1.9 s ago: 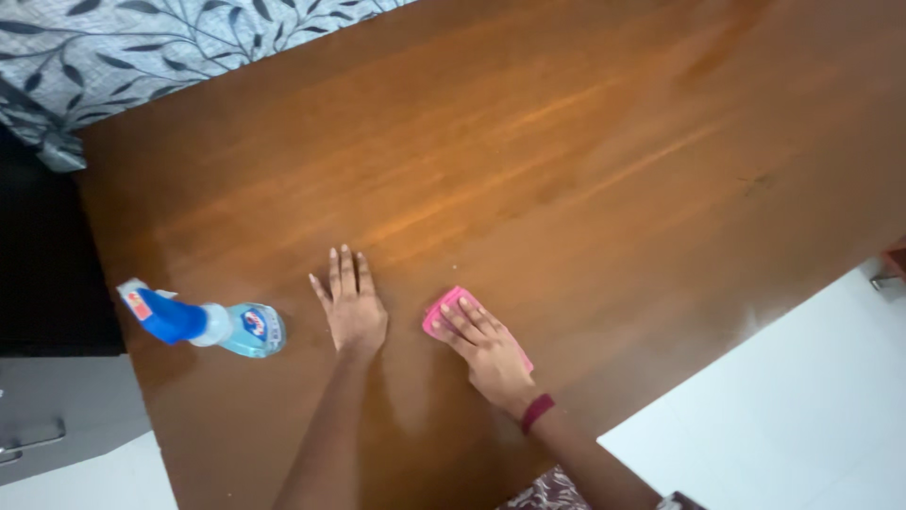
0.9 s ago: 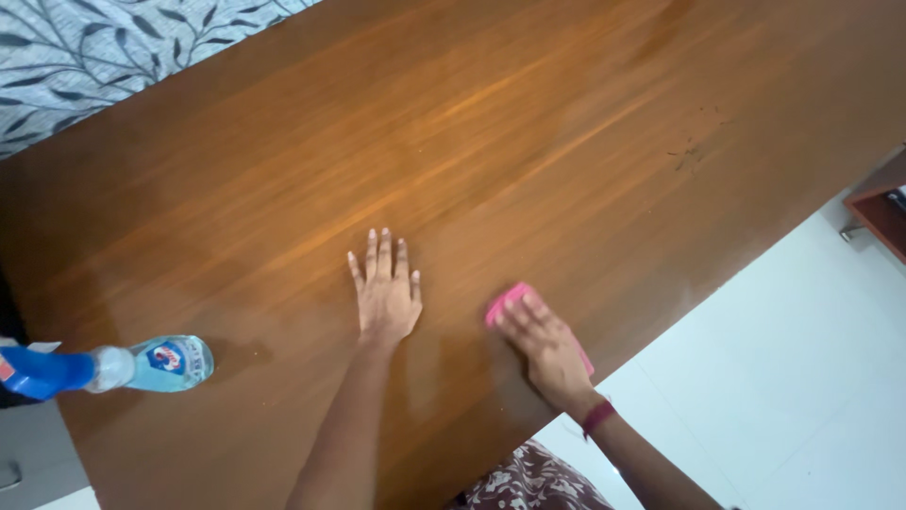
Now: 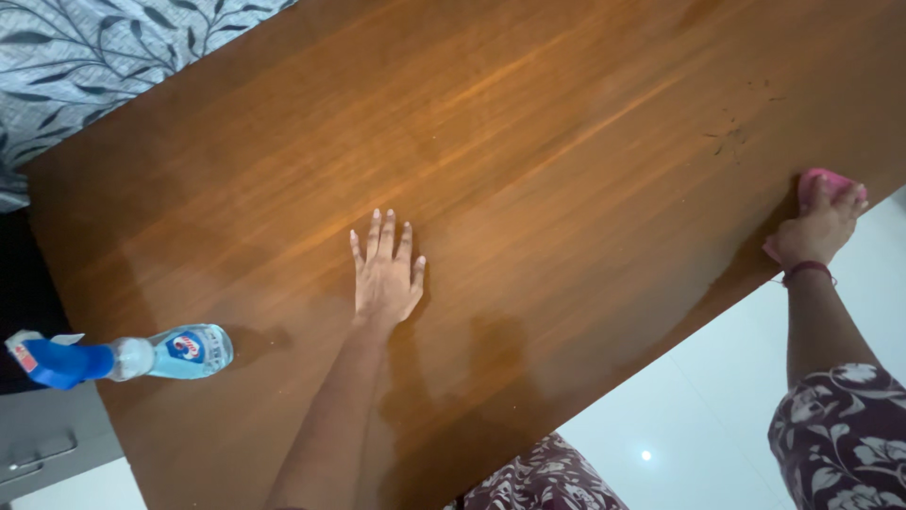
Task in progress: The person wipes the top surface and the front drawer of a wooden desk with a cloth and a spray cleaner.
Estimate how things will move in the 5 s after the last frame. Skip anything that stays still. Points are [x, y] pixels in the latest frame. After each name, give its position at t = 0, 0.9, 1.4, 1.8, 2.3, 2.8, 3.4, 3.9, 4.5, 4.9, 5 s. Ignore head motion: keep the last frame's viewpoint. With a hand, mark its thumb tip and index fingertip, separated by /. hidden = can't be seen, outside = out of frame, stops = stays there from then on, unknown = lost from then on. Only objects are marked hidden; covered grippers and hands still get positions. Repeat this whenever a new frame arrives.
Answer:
pink cloth: [830, 195] [492, 325] [476, 217] [473, 347] [513, 231] [538, 295] [508, 249] [638, 217] [530, 317] [475, 182] [413, 202]
left hand: [421, 260]/[406, 225] [392, 270]/[385, 234] [382, 287]/[375, 245] [379, 289]/[373, 242] [387, 280]/[372, 249] [405, 267]/[389, 236] [419, 263]/[397, 233] [413, 258]/[390, 228] [402, 279]/[398, 252] [264, 376]/[208, 394] [230, 391]/[127, 438]
right hand: [769, 237]/[811, 179] [515, 341]/[470, 325] [469, 252]/[437, 223] [488, 365]/[440, 353] [511, 263]/[477, 226] [550, 318]/[512, 297] [517, 275]/[483, 239] [646, 247]/[613, 208] [556, 333]/[508, 321] [486, 216]/[441, 184] [431, 235]/[381, 210]

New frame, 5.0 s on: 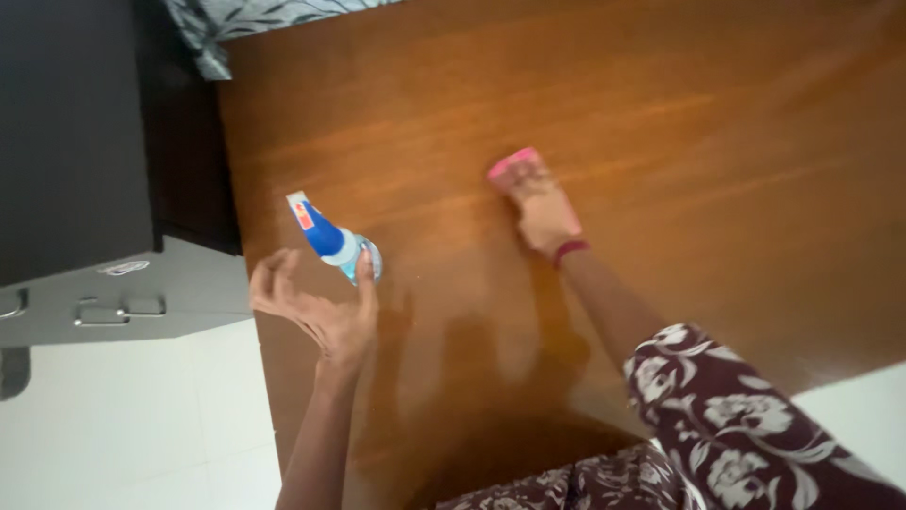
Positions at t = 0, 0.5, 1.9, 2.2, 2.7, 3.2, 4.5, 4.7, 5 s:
pink cloth: [528, 184] [482, 319] [480, 188] [476, 182] [452, 161] [428, 157] [490, 124] [478, 153] [412, 272]
blue spray cleaner bottle: [344, 249] [304, 237] [380, 267] [380, 274] [364, 253] [350, 261] [384, 376] stops
left hand: [368, 251]/[291, 244] [320, 204]/[279, 176] [426, 229]/[414, 217] [425, 232]/[406, 241] [402, 209]/[376, 214] [384, 211]/[371, 214] [341, 266]/[335, 216] [333, 233]/[323, 195] [330, 200]/[310, 171]
right hand: [529, 218]/[498, 180] [502, 337]/[452, 330] [494, 183]/[471, 159] [490, 176]/[466, 154] [465, 157]/[439, 122] [440, 153]/[413, 121] [475, 143]/[476, 96] [447, 160]/[442, 132] [417, 296]/[374, 274]

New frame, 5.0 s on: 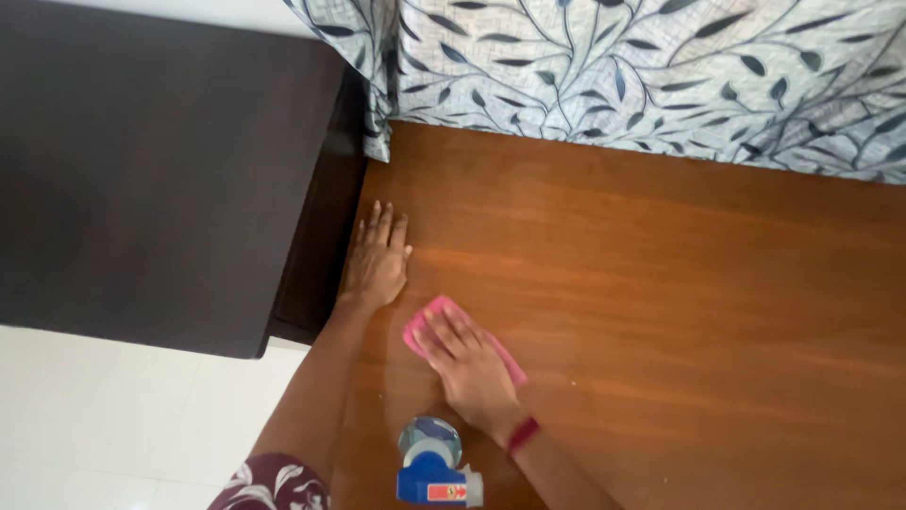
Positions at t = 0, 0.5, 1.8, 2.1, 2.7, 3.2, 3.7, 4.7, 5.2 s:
pink cloth: [460, 343] [585, 222] [486, 314] [644, 260] [534, 324] [620, 172] [421, 190] [438, 273] [593, 181]
left hand: [407, 246]/[401, 214] [408, 244]/[400, 212] [394, 245]/[390, 204] [390, 245]/[389, 205] [395, 237]/[393, 199] [394, 253]/[391, 208] [394, 262]/[388, 219] [380, 222]/[366, 193] [384, 221]/[372, 195]
right hand: [456, 367]/[426, 331] [569, 235]/[549, 193] [485, 342]/[452, 301] [636, 288]/[617, 245] [544, 348]/[516, 310] [595, 175]/[607, 145] [421, 202]/[394, 167] [446, 301]/[406, 278] [572, 192]/[562, 155]

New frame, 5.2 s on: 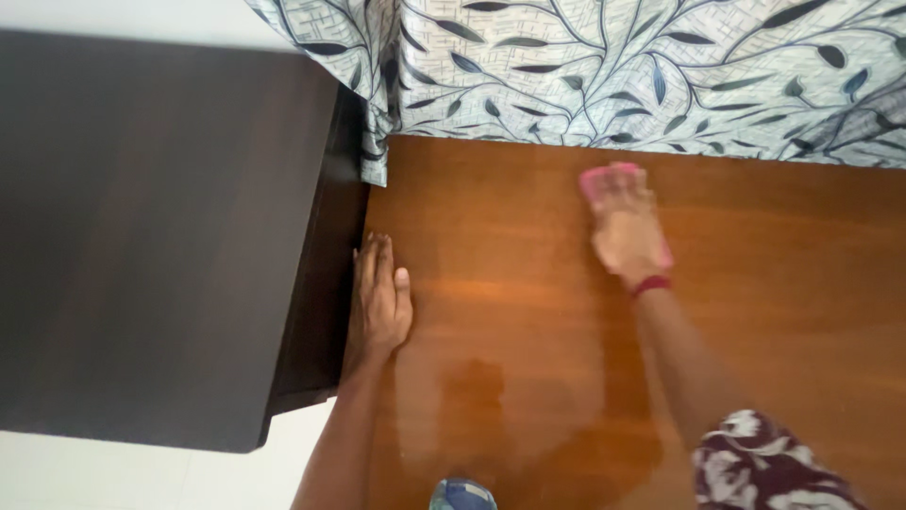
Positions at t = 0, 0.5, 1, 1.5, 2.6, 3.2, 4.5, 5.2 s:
pink cloth: [623, 207] [536, 356] [468, 217] [463, 259] [617, 276] [611, 273] [640, 296] [646, 311]
blue spray cleaner bottle: [462, 497] [462, 497] [462, 497] [427, 446] [289, 420] [285, 453] [77, 261] [106, 315]
left hand: [400, 266]/[384, 235] [401, 267]/[391, 236] outside/[465, 437] [442, 495]/[430, 467] [302, 407]/[283, 389] [326, 432]/[301, 423] [7, 197]/outside [423, 446]/[402, 401]
right hand: [601, 219]/[587, 179] [542, 382]/[501, 346] [461, 237]/[431, 204] [483, 290]/[444, 257] [608, 296]/[596, 258] [604, 292]/[590, 254] [627, 306]/[613, 263] [633, 320]/[620, 276]

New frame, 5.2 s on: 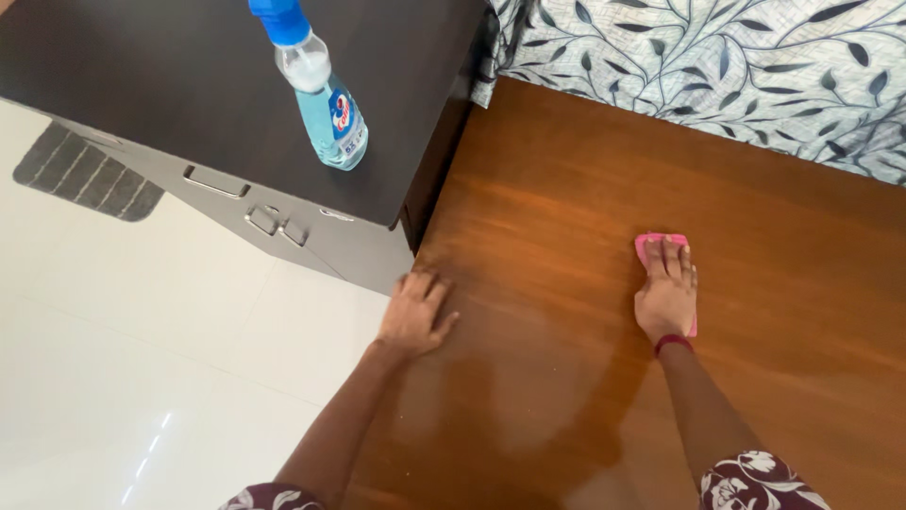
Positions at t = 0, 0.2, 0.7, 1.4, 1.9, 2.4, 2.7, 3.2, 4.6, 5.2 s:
pink cloth: [667, 276] [671, 273] [489, 218] [520, 171] [417, 199] [544, 292] [531, 189] [408, 316] [617, 305] [502, 331]
left hand: [456, 312]/[450, 273] [445, 308]/[427, 261] [416, 300]/[400, 264] [381, 279]/[370, 257] [361, 269]/[347, 244] [359, 264]/[342, 235] [369, 263]/[353, 236] [345, 255]/[338, 230] [381, 264]/[371, 230] [383, 255]/[373, 223]
right hand: [652, 282]/[653, 241] [653, 280]/[657, 237] [487, 238]/[470, 199] [523, 194]/[492, 162] [423, 226]/[389, 202] [552, 319]/[519, 290] [521, 212]/[505, 170] [416, 344]/[375, 313] [603, 332]/[602, 289] [479, 341]/[470, 304]

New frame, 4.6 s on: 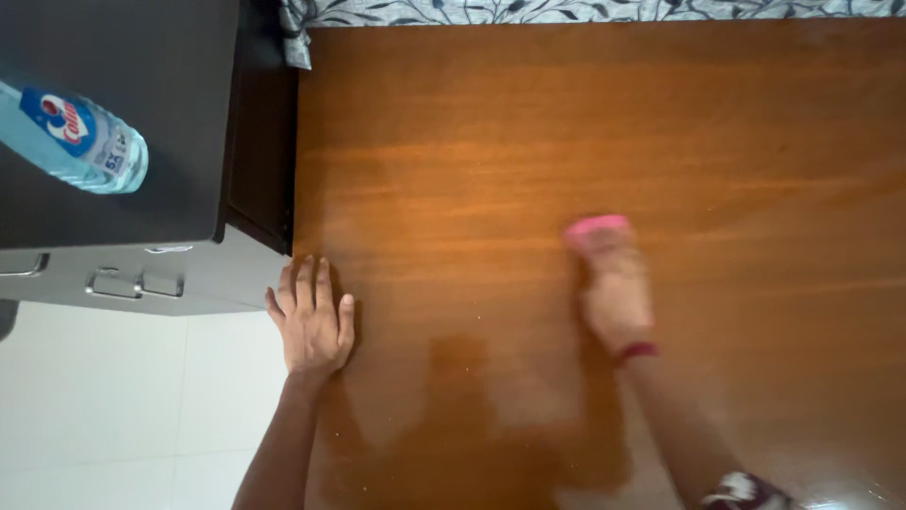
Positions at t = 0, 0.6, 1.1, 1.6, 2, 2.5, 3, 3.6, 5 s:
pink cloth: [604, 251] [498, 321] [398, 433] [729, 295] [635, 260] [383, 367] [568, 302] [607, 311] [761, 383]
left hand: [346, 296]/[321, 263] [344, 287]/[320, 255] [387, 297]/[369, 256] [380, 303]/[357, 259] [361, 294]/[330, 256] [361, 301]/[338, 258] [373, 308]/[355, 269] [357, 318]/[337, 280] [389, 333]/[343, 284]
right hand: [599, 283]/[584, 239] [478, 340]/[455, 306] [392, 461]/[352, 446] [719, 316]/[708, 270] [619, 278]/[605, 231] [364, 398]/[338, 376] [564, 332]/[544, 292] [591, 323]/[582, 276] [732, 390]/[751, 342]

